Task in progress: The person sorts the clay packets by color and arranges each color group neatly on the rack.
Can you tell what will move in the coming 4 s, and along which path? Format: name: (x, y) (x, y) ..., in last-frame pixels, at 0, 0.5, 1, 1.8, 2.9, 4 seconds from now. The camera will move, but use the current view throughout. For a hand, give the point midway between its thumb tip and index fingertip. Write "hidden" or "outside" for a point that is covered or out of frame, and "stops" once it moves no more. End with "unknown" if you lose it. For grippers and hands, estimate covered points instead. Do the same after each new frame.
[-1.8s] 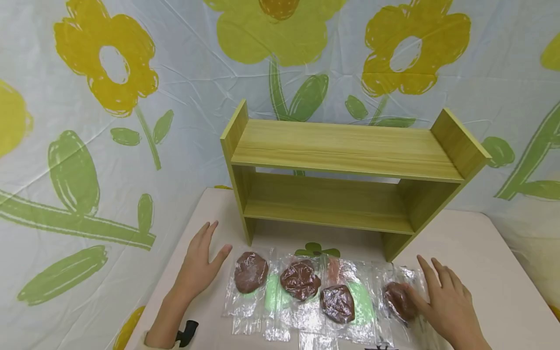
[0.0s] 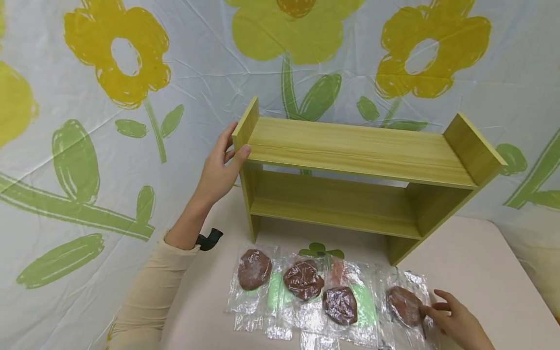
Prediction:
brown clay packet: (406, 307) (405, 307) (404, 305) (405, 302) (367, 276) (294, 221)
left hand: (243, 134) (250, 139) stops
right hand: (431, 302) (428, 314) (430, 307) (424, 302) (390, 274) (314, 220)

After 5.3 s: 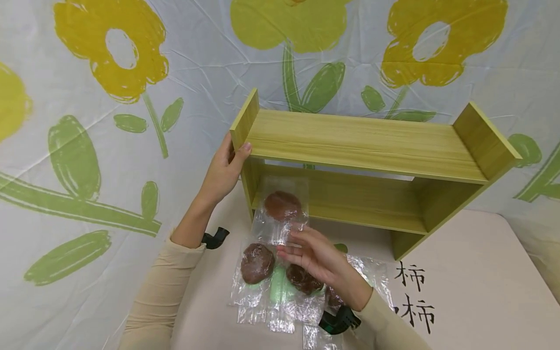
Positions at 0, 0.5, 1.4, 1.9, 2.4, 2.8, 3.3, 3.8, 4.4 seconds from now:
brown clay packet: (283, 209) (281, 196) stops
right hand: (293, 231) (293, 228) (310, 234) (353, 249) (391, 263) (399, 276) (391, 296) (381, 292) (374, 295)

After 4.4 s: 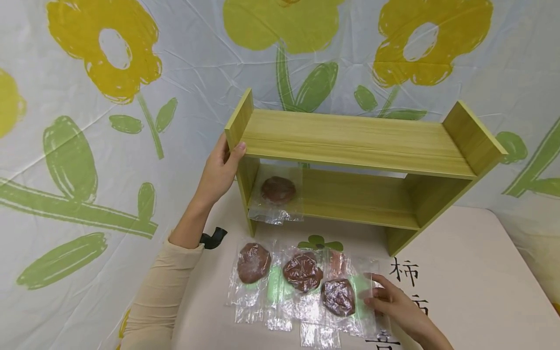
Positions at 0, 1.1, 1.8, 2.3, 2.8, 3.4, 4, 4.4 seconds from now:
brown clay packet: (342, 295) (343, 290) (344, 286) (342, 282) (343, 268) (332, 238) (327, 217) (325, 213)
right hand: (367, 289) (361, 291) (363, 288) (364, 284) (366, 269) (352, 242) (348, 233) (343, 235)

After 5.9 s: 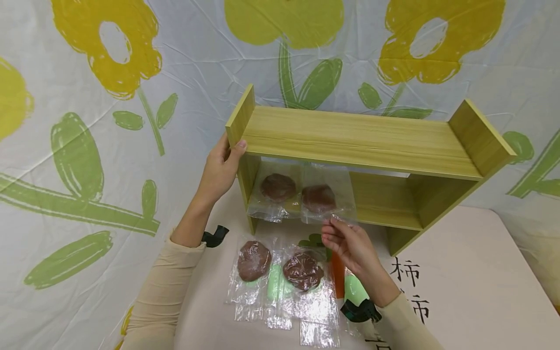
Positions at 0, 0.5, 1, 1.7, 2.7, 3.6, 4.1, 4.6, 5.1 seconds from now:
brown clay packet: (303, 274) (303, 274) (303, 274) (303, 274) (303, 274) (302, 271) (308, 273) (334, 275) (364, 275)
right hand: (330, 223) (329, 224) (336, 245) (338, 276) (328, 279) (321, 281) (325, 280) (356, 282) (390, 284)

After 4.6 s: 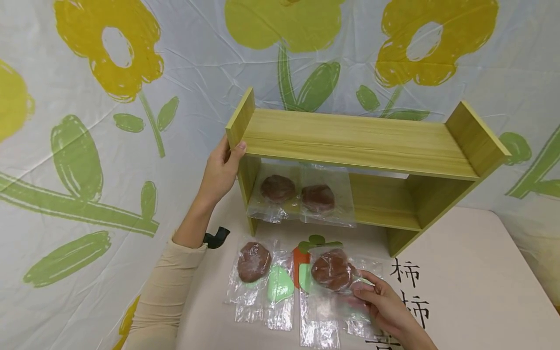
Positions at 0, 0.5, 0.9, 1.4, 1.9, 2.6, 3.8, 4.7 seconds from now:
brown clay packet: (333, 275) (362, 275) (385, 269) (375, 238) (366, 227) (363, 224) (360, 205) (360, 197)
right hand: (356, 283) (390, 285) (414, 277) (399, 250) (388, 240) (387, 249) (377, 247) (376, 226)

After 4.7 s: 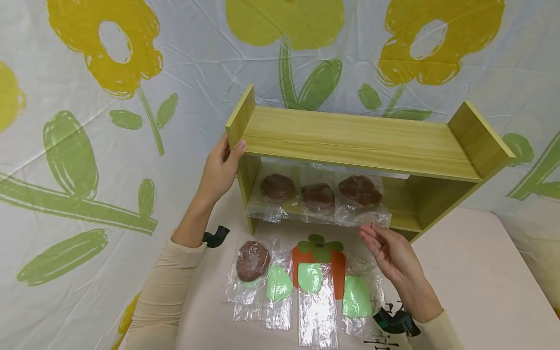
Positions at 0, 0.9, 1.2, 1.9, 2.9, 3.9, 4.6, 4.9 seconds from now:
brown clay packet: (252, 264) (252, 264) (252, 264) (252, 264) (248, 265) (303, 271) (335, 283) (350, 274)
right hand: (375, 225) (320, 253) (299, 258) (282, 261) (270, 260) (328, 268) (367, 276) (386, 269)

